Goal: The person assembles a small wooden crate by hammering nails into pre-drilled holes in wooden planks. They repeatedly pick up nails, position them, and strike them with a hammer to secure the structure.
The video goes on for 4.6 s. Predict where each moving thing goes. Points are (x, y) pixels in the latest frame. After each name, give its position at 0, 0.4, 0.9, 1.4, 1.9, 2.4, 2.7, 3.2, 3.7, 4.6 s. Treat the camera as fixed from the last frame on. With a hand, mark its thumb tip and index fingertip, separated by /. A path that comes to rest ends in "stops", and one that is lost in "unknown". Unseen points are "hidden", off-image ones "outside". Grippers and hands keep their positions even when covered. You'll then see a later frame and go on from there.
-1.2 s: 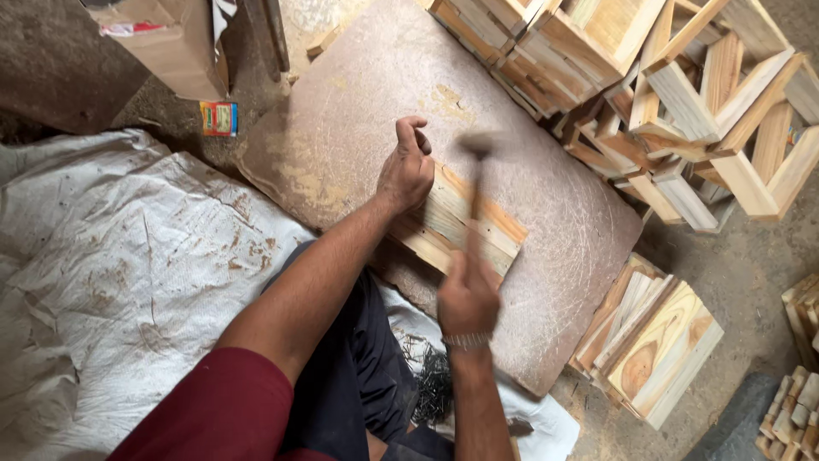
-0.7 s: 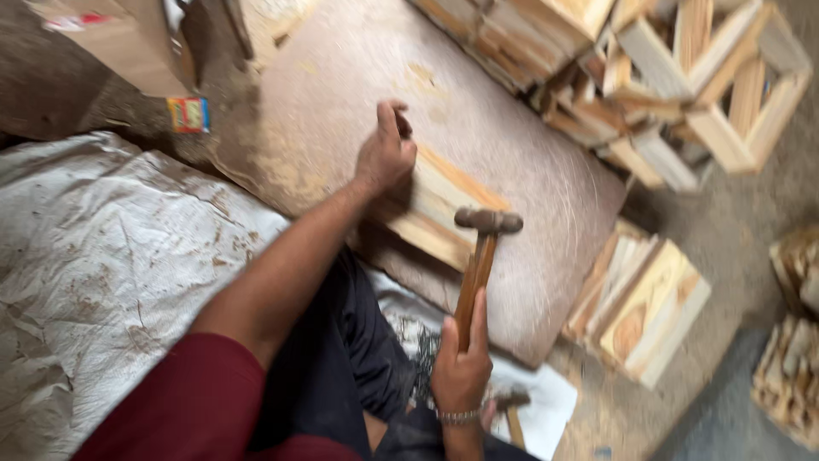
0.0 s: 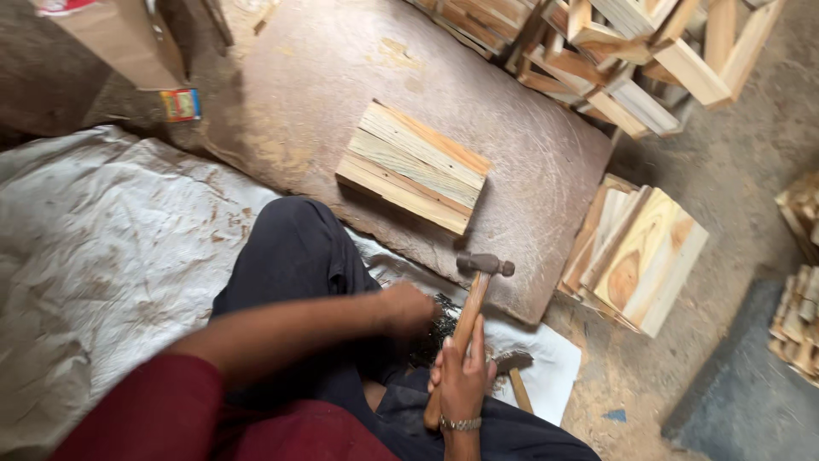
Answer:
ball-peen hammer with wooden handle: (470, 311) (442, 290) (514, 289) (481, 303) (498, 285) (497, 281) (497, 281) (497, 281) (497, 281) (505, 259)
small wooden crate: (413, 166) (421, 169) (431, 194) (428, 184) (425, 177) (425, 177) (425, 177) (425, 184) (430, 198) (440, 195)
left hand: (421, 328)/(423, 319) (439, 173)/(425, 122) (378, 169)/(358, 158) (392, 160)/(368, 148) (427, 343)/(430, 328) (427, 337)/(435, 333) (435, 278)/(444, 269) (397, 139)/(398, 139) (419, 126)/(418, 122) (428, 136)/(431, 127)
right hand: (459, 342)/(476, 314) (421, 319)/(448, 290) (475, 302)/(510, 286) (450, 317)/(479, 297) (471, 301)/(497, 288) (495, 295)/(516, 286) (503, 192)/(502, 183) (445, 157)/(446, 154) (425, 143)/(427, 138) (471, 310)/(488, 300)

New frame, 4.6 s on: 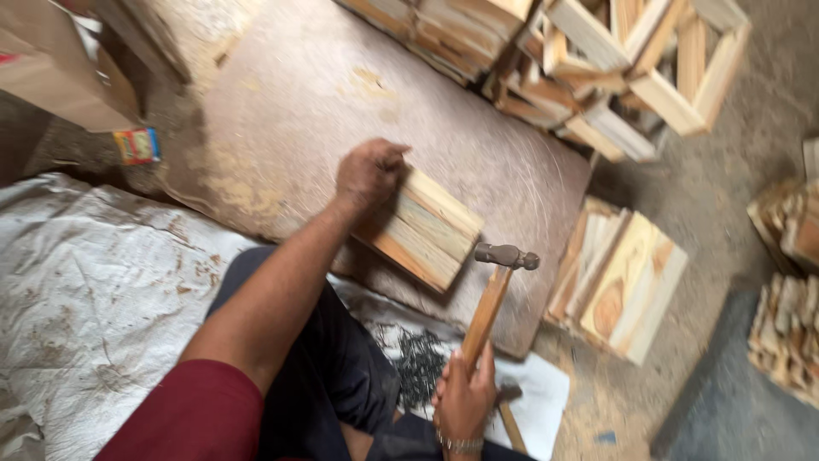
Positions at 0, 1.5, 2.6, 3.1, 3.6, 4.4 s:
ball-peen hammer with wooden handle: (489, 307) (428, 178) (468, 262) (459, 329) (451, 318) (449, 312)
small wooden crate: (420, 228) (411, 219) (413, 226) (410, 215) (336, 139) (327, 54)
left hand: (405, 167)/(407, 157) (379, 149)/(371, 105) (389, 143)/(378, 113) (396, 175)/(372, 147) (320, 196)/(337, 185) (290, 157)/(288, 135)
right hand: (456, 348)/(474, 333) (433, 247)/(451, 210) (449, 308)/(480, 282) (431, 357)/(467, 330) (420, 347)/(450, 320) (416, 340)/(445, 320)

